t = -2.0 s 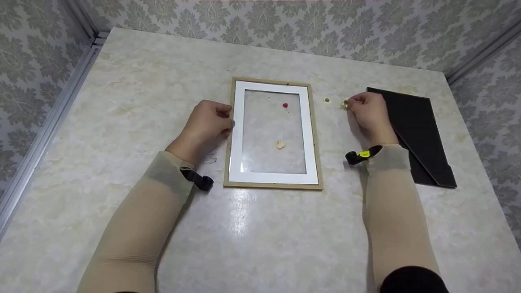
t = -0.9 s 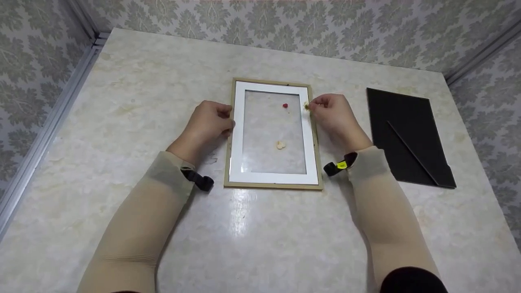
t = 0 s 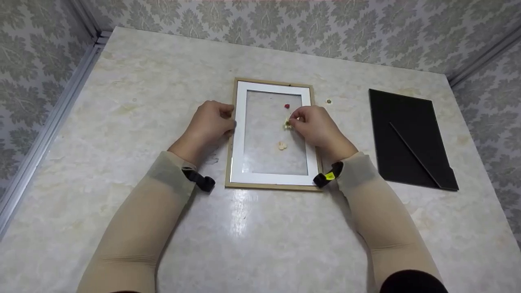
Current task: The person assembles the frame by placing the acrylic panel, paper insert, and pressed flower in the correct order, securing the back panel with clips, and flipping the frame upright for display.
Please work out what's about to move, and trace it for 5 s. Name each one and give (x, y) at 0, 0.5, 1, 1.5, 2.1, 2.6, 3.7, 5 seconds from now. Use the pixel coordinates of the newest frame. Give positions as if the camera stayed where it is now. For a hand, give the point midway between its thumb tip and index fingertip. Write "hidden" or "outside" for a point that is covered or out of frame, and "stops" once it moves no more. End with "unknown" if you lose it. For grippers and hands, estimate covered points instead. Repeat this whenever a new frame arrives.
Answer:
white pressed daisy: (329, 101) (329, 101) (329, 101) (329, 101) (328, 102) (328, 102) (321, 100) (258, 116)
right hand: (285, 121) (284, 123) (294, 107) (324, 91) (326, 97) (323, 101) (317, 98) (254, 113)

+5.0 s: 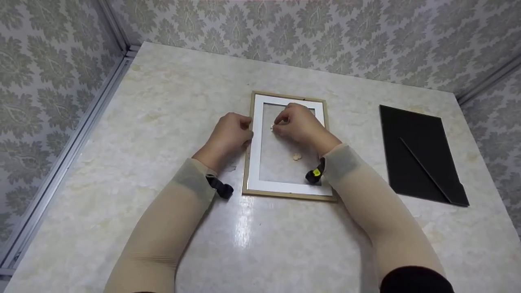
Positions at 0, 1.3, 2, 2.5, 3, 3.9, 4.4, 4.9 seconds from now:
black back panel with stand: (421, 154) (421, 154) (420, 152) (421, 152) (418, 150) (399, 137) (396, 127) (393, 117)
right hand: (270, 125) (383, 126) (433, 140) (430, 164) (434, 159) (427, 142) unknown

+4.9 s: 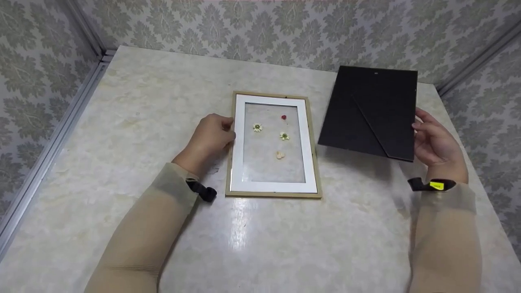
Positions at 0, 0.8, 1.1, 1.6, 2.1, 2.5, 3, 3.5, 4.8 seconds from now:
black back panel with stand: (372, 111) (322, 112) (306, 120) (287, 136) (281, 139) (280, 140) (280, 143) stops
left hand: (228, 126) (231, 128) (234, 130) (234, 130) (235, 131) (233, 130) (234, 131) (234, 129) (242, 134)
right hand: (405, 114) (355, 113) (339, 119) (320, 131) (314, 134) (315, 134) (312, 143) (309, 147) (313, 163)

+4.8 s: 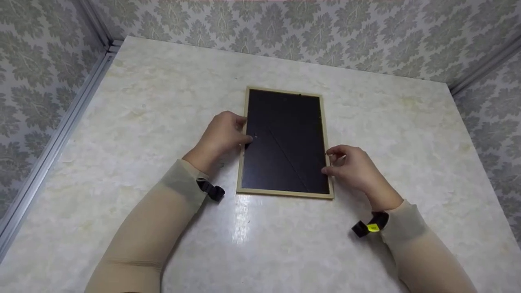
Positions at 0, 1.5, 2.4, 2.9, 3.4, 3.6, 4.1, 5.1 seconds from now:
left hand: (248, 129) (248, 129) (248, 129) (246, 129) (246, 129) (245, 129) (244, 131) (240, 143)

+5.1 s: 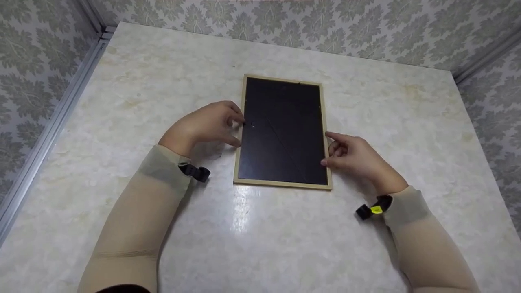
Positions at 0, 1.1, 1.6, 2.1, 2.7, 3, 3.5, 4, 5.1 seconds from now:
black back panel with stand: (283, 130) (283, 130) (283, 130) (283, 130) (283, 130) (283, 130) (283, 130) (283, 130) (292, 136)
wooden picture frame with white mat: (283, 130) (283, 130) (283, 130) (283, 130) (283, 130) (283, 130) (283, 130) (283, 130) (292, 136)
right hand: (318, 146) (318, 145) (317, 146) (317, 145) (317, 146) (318, 146) (317, 146) (318, 146) (327, 135)

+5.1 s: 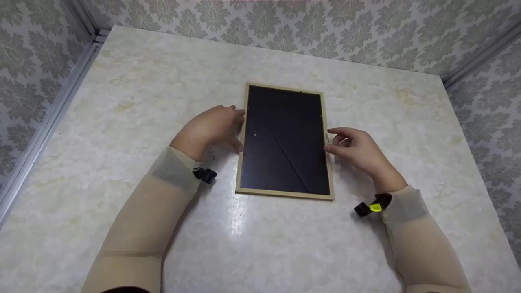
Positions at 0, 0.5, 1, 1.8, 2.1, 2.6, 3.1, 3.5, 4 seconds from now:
black back panel with stand: (285, 139) (300, 155) stops
wooden picture frame with white mat: (285, 139) (300, 155) stops
left hand: (237, 142) (253, 157) stops
right hand: (320, 138) (328, 111) (314, 105) stops

